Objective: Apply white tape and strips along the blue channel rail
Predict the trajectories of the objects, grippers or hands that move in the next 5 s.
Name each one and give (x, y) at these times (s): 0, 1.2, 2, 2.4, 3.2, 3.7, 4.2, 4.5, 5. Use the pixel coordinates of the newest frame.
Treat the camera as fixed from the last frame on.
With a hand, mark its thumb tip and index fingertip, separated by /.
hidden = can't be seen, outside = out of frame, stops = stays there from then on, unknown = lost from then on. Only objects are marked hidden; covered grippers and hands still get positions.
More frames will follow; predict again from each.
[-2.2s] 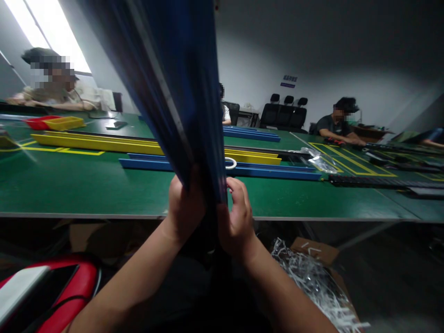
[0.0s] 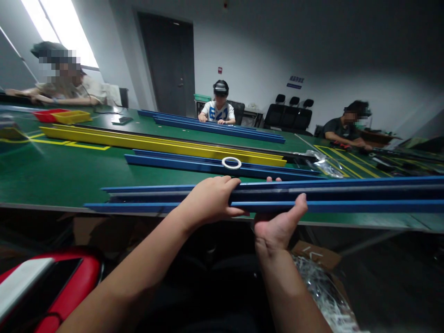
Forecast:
long blue channel rail: (274, 196) (224, 201) (226, 196) (227, 196) (223, 195) stops
left hand: (244, 213)/(241, 184) (215, 210)/(212, 191) (213, 200)/(210, 184) (212, 202)/(210, 183) (208, 202)/(209, 183) stops
right hand: (302, 197)/(287, 182) (245, 196)/(239, 193) (235, 199)/(226, 203) (249, 184)/(244, 186) (252, 189)/(252, 189) stops

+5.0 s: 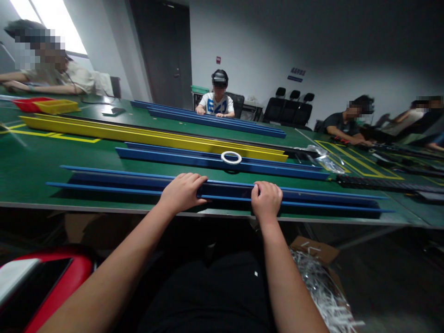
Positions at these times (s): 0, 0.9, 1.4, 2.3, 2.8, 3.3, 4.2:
long blue channel rail: (223, 191) (239, 195) (239, 196) (267, 199) (300, 202) (307, 204) (337, 207)
left hand: (207, 200)/(209, 180) (226, 201)/(224, 183) (221, 197)/(211, 183) (213, 186)/(202, 186) (245, 187)/(232, 191) (214, 185)/(202, 189) (241, 192)/(231, 191)
right hand: (257, 187)/(254, 185) (267, 184)/(266, 190) (253, 186)/(252, 187) (238, 187)/(241, 188) (273, 185)/(271, 192) (247, 187)/(247, 190) (265, 187)/(264, 192)

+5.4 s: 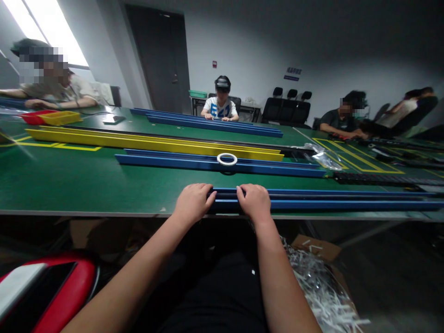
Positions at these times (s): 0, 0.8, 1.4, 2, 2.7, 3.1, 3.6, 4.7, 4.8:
left hand: (216, 193)/(213, 189) (213, 189)/(206, 191) (206, 188)/(208, 187) (206, 189)/(207, 187) (207, 189)/(208, 188) (207, 189)/(208, 188) (206, 189)/(207, 188) stops
right hand: (241, 188)/(241, 190) (247, 187)/(247, 193) (251, 187)/(250, 192) stops

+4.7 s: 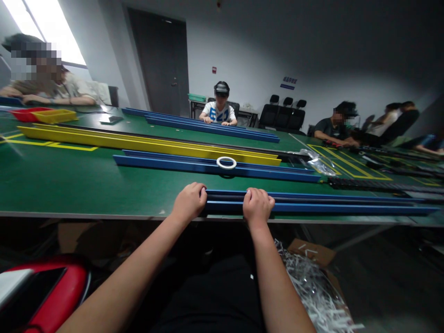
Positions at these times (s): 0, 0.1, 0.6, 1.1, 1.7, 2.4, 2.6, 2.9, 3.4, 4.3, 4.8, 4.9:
left hand: (205, 190)/(206, 190) (205, 190)/(206, 191) (208, 192)/(207, 189) (203, 191)/(204, 192) (206, 194)/(209, 191) (197, 189)/(200, 189) (192, 193)/(192, 194) (190, 196)/(190, 197) stops

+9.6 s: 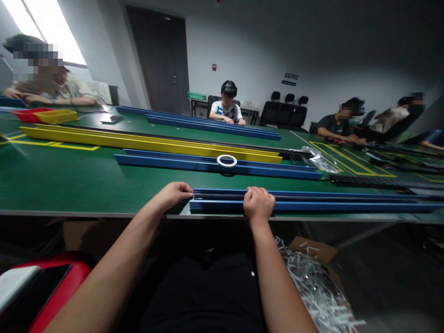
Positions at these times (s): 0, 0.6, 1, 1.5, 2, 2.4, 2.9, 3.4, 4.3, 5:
left hand: (194, 195)/(191, 195) (193, 197)/(191, 196) (193, 195)/(192, 194) (194, 197)/(192, 193) (194, 196)/(191, 193) (191, 198)/(189, 196) (190, 199)/(192, 196) (189, 204)/(192, 197) stops

